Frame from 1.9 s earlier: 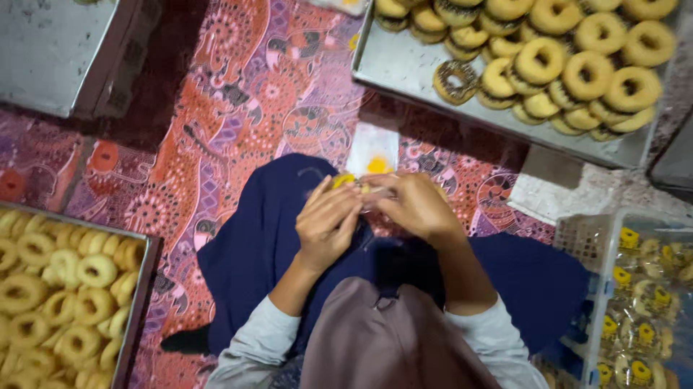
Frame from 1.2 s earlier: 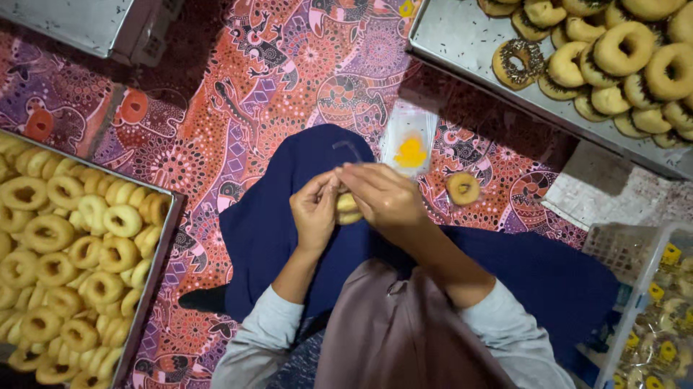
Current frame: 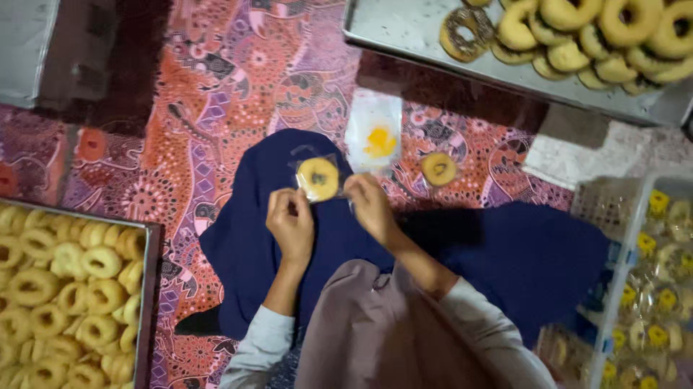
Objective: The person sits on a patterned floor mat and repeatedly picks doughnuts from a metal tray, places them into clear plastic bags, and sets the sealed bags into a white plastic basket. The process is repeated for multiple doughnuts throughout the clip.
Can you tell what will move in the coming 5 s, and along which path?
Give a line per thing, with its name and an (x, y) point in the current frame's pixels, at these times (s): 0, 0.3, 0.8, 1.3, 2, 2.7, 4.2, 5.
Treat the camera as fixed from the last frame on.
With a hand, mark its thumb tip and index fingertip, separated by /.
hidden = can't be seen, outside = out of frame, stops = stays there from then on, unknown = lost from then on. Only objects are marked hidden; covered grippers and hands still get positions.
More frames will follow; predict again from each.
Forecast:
bagged doughnut: (439, 169) (429, 160) (415, 147) (568, 200) outside hidden hidden hidden
bagged sprinkled doughnut: (317, 178) (439, 163) (430, 158) (577, 202) outside hidden hidden hidden
chocolate sprinkle doughnut: (570, 9) (570, 9) (570, 9) (570, 9) (570, 9) (570, 9) (574, 11) (403, 110)
clear bag with yellow logo: hidden hidden hidden hidden (366, 135) (446, 135) (399, 86) (399, 96)
left hand: (303, 186)/(304, 193) (422, 169)/(417, 163) (425, 157)/(415, 138) (524, 238)/(549, 198) (363, 120)/(361, 114) (433, 134)/(445, 123) (391, 61)/(395, 59) (420, 156)/(396, 126)
right hand: (349, 179)/(347, 181) (445, 155)/(449, 156) (480, 146)/(499, 126) (605, 234)/(603, 205) outside (675, 208)/outside (567, 22)/outside (420, 140)/(429, 97)

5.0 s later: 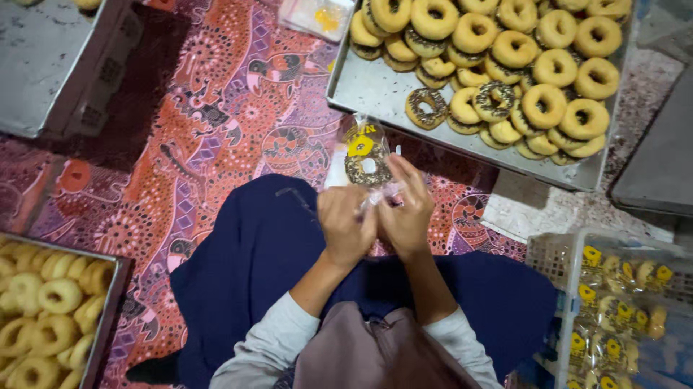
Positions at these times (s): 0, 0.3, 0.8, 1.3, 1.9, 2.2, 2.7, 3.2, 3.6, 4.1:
chocolate sprinkle doughnut: (368, 166) (329, 195) (285, 258) (270, 256) (287, 254) (292, 223) (388, 198) (390, 207) (392, 213) (394, 222)
clear bag with yellow logo: (366, 155) (326, 194) (286, 247) (267, 249) (286, 249) (293, 221) (388, 198) (390, 206) (392, 213) (394, 222)
clear bag with yellow logo: hidden hidden hidden hidden hidden hidden (356, 172) (370, 172) (398, 155) (373, 160)
left hand: (383, 207)/(362, 179) (355, 249)/(347, 221) (276, 236)/(275, 223) (249, 238)/(255, 226) (264, 220)/(274, 220) (264, 231)/(267, 237) (353, 165)/(350, 152) (368, 154)/(358, 138) (385, 179)/(372, 158) (345, 135)/(366, 137)
right hand: (383, 192)/(390, 158) (353, 212)/(351, 180) (292, 250)/(287, 240) (325, 219)/(319, 199) (300, 223)/(289, 224) (321, 222)/(322, 223) (408, 187)/(413, 180) (386, 167)/(384, 159) (399, 187)/(399, 172) (480, 138)/(515, 101)

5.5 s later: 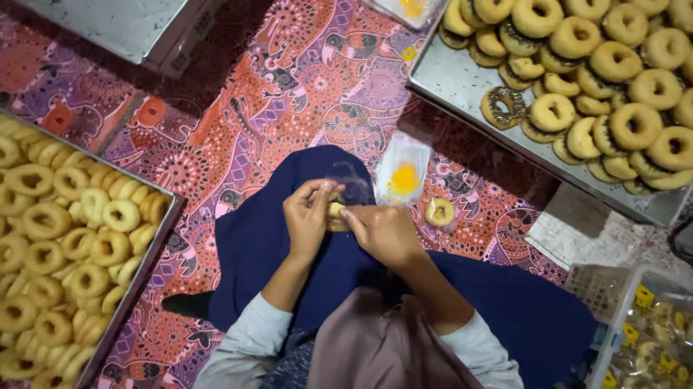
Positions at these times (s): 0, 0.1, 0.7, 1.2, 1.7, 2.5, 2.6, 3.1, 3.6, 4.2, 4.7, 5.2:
chocolate sprinkle doughnut: (439, 212) (439, 212) (439, 212) (439, 212) (439, 212) (511, 235) (545, 250) outside outside hidden hidden hidden
clear bag with yellow logo: (439, 212) (439, 212) (439, 212) (439, 212) (439, 212) (511, 235) (545, 250) outside outside hidden hidden hidden
chocolate sprinkle doughnut: (337, 216) (338, 221) (360, 203) (353, 185) (429, 197) (525, 236) (561, 250) outside outside hidden hidden hidden
clear bag with yellow logo: (341, 205) (343, 209) (360, 193) (351, 184) (424, 198) (511, 235) (546, 247) outside outside hidden hidden hidden
chocolate sprinkle doughnut: (552, 112) (552, 112) (552, 112) (552, 112) (552, 112) (552, 112) (552, 112) (552, 112) (552, 112) (552, 112) (552, 112) (577, 110)
clear bag with yellow logo: hidden hidden hidden hidden hidden hidden hidden (417, 166) (438, 177) (515, 204) (524, 152) (454, 139)
left hand: (328, 184)/(335, 183) (331, 187)/(338, 184) (353, 187)/(354, 178) (324, 183)/(328, 184) (403, 197)/(400, 197) (513, 245)/(533, 221) (520, 272)/(543, 250) (425, 154)/(416, 154) (446, 169)/(448, 158) (533, 208)/(535, 163) (516, 198)/(526, 184) (421, 112)/(436, 119)
right hand: (346, 215)/(346, 211) (345, 209)/(346, 203) (370, 213)/(378, 182) (372, 178)/(368, 176) (436, 188)/(433, 185) (533, 222)/(520, 211) (565, 255)/(562, 232) outside outside (537, 202)/(537, 187) (509, 189)/(520, 171) (554, 108)/(603, 88)

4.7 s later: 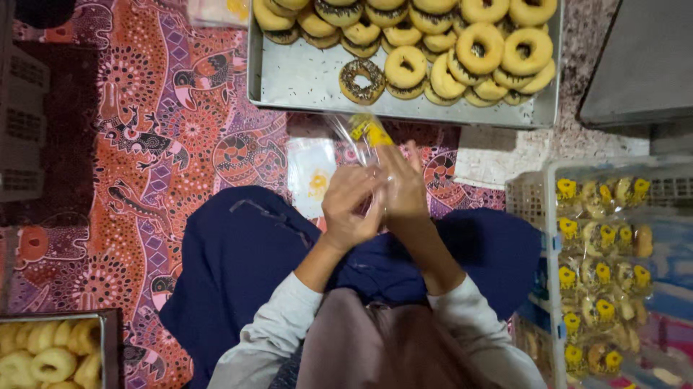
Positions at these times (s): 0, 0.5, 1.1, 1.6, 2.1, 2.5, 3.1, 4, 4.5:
chocolate sprinkle doughnut: (405, 67) (415, 66) (342, 168) (319, 169) (242, 258) (257, 250) (247, 238) (357, 187) (360, 191)
clear bag with yellow logo: (364, 136) (313, 140) (318, 149) (310, 161) (246, 245) (255, 246) (246, 226) (357, 187) (360, 191)
left hand: (374, 185)/(371, 170) (267, 126)/(285, 126) (267, 125)/(282, 112) (334, 214)/(297, 171) (218, 237)/(229, 230) (232, 239)/(237, 230) (196, 232)/(219, 222) (309, 158)/(300, 144) (305, 145)/(288, 126)
right hand: (369, 176)/(370, 154) (394, 73)/(425, 38) (341, 184)/(352, 151) (330, 183)/(331, 151) (244, 260)/(237, 254) (247, 209)/(228, 187) (257, 229)/(248, 215) (368, 168)/(366, 163) (329, 146)/(327, 140)

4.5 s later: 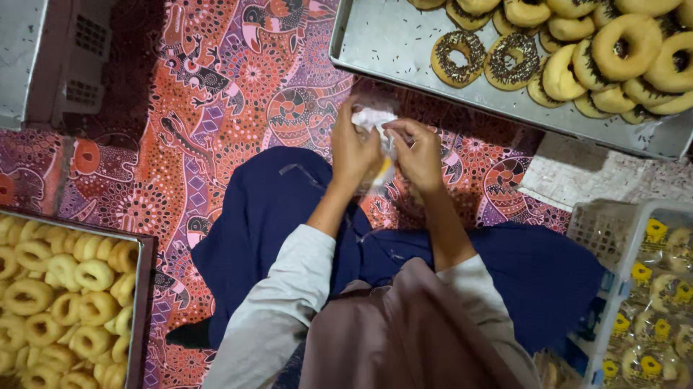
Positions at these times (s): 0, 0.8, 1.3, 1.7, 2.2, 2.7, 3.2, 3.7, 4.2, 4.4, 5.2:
chocolate sprinkle doughnut: (411, 182) (419, 199) (419, 199) (419, 199) (419, 199) (419, 199) (419, 199) (419, 199) (419, 199) (419, 199) (445, 194)
clear bag with yellow logo: (411, 182) (419, 199) (419, 199) (419, 199) (419, 199) (419, 199) (419, 199) (419, 199) (419, 199) (419, 199) (445, 194)
chocolate sprinkle doughnut: (458, 58) (454, 61) (428, 138) (363, 158) (327, 196) (285, 247) (306, 229) (309, 239) (288, 198) (311, 184) (437, 184)
clear bag with yellow logo: (376, 146) (351, 119) (345, 113) (350, 134) (314, 187) (295, 226) (308, 209) (308, 224) (294, 193) (318, 182) (435, 182)
left hand: (371, 126)/(357, 103) (329, 100)/(330, 94) (304, 106)/(335, 96) (311, 121)/(345, 90) (334, 212)/(332, 198) (284, 207)/(293, 199) (275, 224)/(267, 203) (278, 210)/(281, 208) (266, 204)/(270, 211) (290, 204)/(291, 207) (427, 190)/(422, 170)
right hand: (395, 131)/(394, 124) (445, 88)/(477, 55) (427, 169)/(440, 111) (365, 176)/(385, 138) (358, 196)/(349, 175) (292, 235)/(284, 223) (324, 235)/(317, 191) (317, 199)/(310, 201) (327, 200)/(326, 201) (367, 183)/(372, 174) (444, 172)/(446, 166)

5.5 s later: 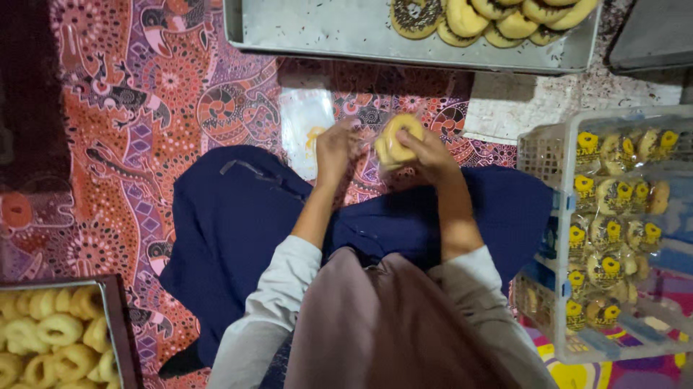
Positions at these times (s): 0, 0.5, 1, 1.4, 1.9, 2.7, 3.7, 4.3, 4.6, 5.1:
chocolate sprinkle doughnut: (390, 151) (379, 160) (433, 170) (436, 176) outside outside hidden hidden hidden hidden
clear bag with yellow logo: (390, 151) (379, 160) (433, 170) (436, 176) outside outside hidden hidden hidden hidden
chocolate sprinkle doughnut: (404, 136) (379, 146) (407, 161) (387, 161) (613, 260) (680, 228) hidden hidden hidden hidden
clear bag with yellow logo: (402, 136) (379, 146) (407, 161) (387, 161) (613, 260) (680, 228) hidden hidden hidden hidden
chocolate sprinkle doughnut: (417, 14) (417, 14) (417, 14) (417, 14) (417, 14) (417, 14) (417, 14) (417, 14) (417, 14) (446, 33)
clear bag with yellow logo: hidden hidden hidden hidden hidden (337, 154) (335, 148) (374, 151) (361, 135) (325, 123)
left hand: (342, 133)/(349, 133) (371, 162)/(360, 131) (337, 136)/(379, 151) (361, 152)/(372, 128) (438, 181)/(445, 176) (291, 156)/(263, 144) (334, 132)/(336, 133) (372, 142)/(369, 130) (347, 119)/(335, 105) (285, 115)/(307, 107)
right hand: (399, 136)/(392, 128) (429, 119)/(437, 116) (397, 173)/(404, 139) (418, 166)/(430, 132) (639, 274)/(621, 245) (676, 231)/outside (438, 152)/(442, 131) (391, 157)/(382, 136) (370, 172)/(358, 152) (425, 57)/(466, 34)

